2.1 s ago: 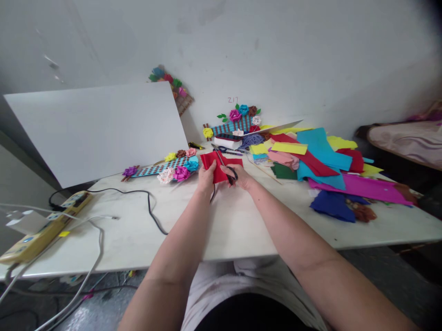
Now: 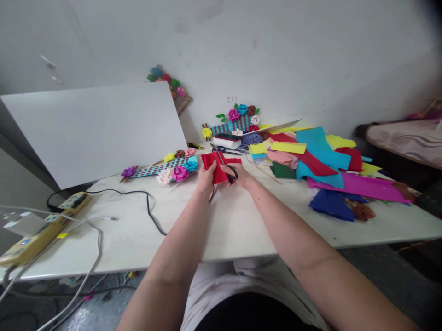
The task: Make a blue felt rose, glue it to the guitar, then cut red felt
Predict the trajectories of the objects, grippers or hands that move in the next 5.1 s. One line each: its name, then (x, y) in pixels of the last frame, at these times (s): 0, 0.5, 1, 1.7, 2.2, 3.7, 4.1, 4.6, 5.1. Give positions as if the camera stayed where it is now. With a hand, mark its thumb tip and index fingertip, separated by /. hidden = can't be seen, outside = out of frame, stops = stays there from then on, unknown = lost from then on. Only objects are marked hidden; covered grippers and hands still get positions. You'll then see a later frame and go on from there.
black-handled scissors: (226, 166) (227, 166) (227, 166) (225, 165) (226, 164) (227, 165) (227, 163) (226, 162) (243, 160)
right hand: (219, 166)/(226, 174) (218, 167)/(227, 174) (218, 167)/(227, 173) (218, 166)/(225, 173) (219, 165)/(226, 173) (218, 168)/(226, 173) (219, 166)/(227, 173) (223, 163)/(224, 170) (235, 162)/(239, 163)

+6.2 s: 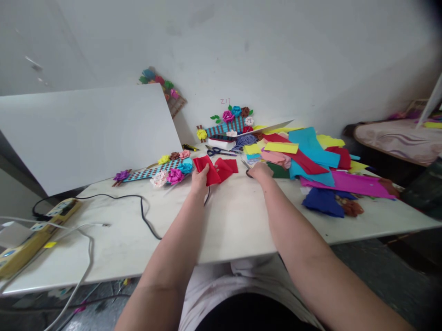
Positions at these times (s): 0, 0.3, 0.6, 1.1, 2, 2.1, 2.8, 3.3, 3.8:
red felt scrap: (230, 165) (230, 165) (230, 165) (233, 158) (254, 166) stops
red felt square: (222, 171) (222, 171) (221, 172) (227, 160) (224, 154) (223, 155) (222, 171) (223, 181) (223, 181)
right hand: (250, 173)/(254, 168) (237, 165)/(239, 162) (218, 183)/(219, 178) (238, 155)/(234, 157) (233, 164)/(226, 161) (232, 164)/(226, 161) (226, 167)/(227, 171) (216, 168)/(221, 174) (224, 163)/(229, 169)

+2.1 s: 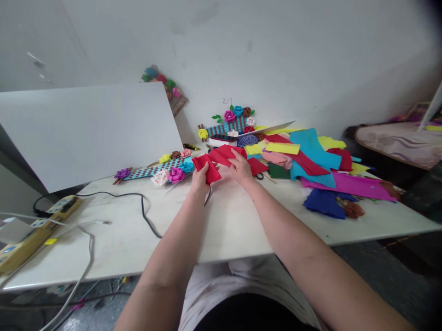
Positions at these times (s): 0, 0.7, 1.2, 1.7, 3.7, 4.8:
folded stack of red felt: (207, 168) (209, 168) (210, 168) (213, 166) (218, 165) (215, 160)
red felt square: (224, 154) (223, 171) (225, 181) stops
right hand: (233, 164)/(227, 161) (227, 167)/(228, 171) (217, 167)/(222, 174) (225, 162)/(230, 169) unknown

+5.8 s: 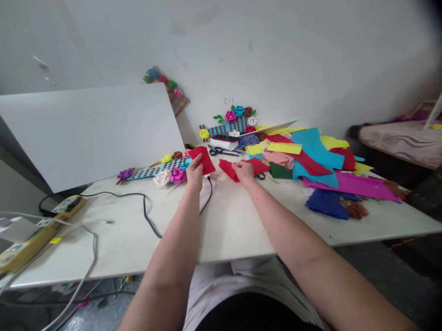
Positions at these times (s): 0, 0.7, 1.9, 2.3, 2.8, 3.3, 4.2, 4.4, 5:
folded stack of red felt: (203, 160) (216, 166) (202, 160) (208, 158) (223, 165) (223, 166) (223, 166) (224, 166) (234, 159)
red felt square: (229, 169) (218, 173) (220, 174) stops
left hand: (203, 165)/(202, 153) (216, 161)/(220, 165) (204, 159)/(202, 155) (208, 158)/(207, 152) (219, 164)/(218, 157) (220, 165)/(220, 158) (217, 164)/(213, 159) (217, 164)/(213, 168) (210, 169)/(207, 171)
right hand: (232, 166)/(231, 169) (220, 167)/(218, 170) (226, 175)/(227, 172) (230, 158)/(227, 167) (229, 160)/(226, 159) (229, 162)/(227, 160) (227, 163)/(227, 162) (227, 163)/(228, 162) (237, 159)/(239, 158)

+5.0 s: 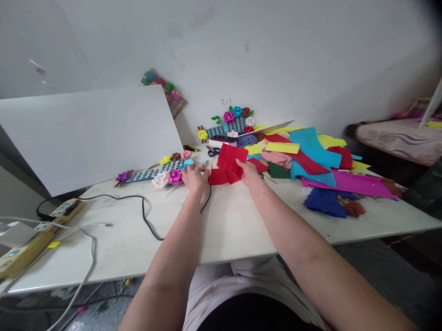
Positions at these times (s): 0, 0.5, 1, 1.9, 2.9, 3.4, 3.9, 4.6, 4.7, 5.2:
folded stack of red felt: (232, 159) (232, 160) (236, 159) (231, 162) (222, 170) (227, 167) (223, 170) stops
red felt square: (220, 177) (220, 177) (219, 171) (217, 173) (212, 172) (209, 172) (207, 171) hidden hidden hidden
left hand: (209, 170)/(206, 172) (211, 178)/(214, 177) (209, 169)/(207, 170) (211, 174)/(208, 171) (219, 172)/(217, 171) (213, 168)/(214, 165) (211, 169)/(212, 164) (208, 168)/(209, 166) (207, 168)/(209, 166) (200, 161)/(213, 165)
right hand: (235, 159)/(237, 158) (235, 160)/(237, 159) (239, 160)/(240, 158) (234, 162)/(234, 160) (224, 167)/(224, 165) (230, 163)/(228, 161) (226, 166)/(226, 164) stops

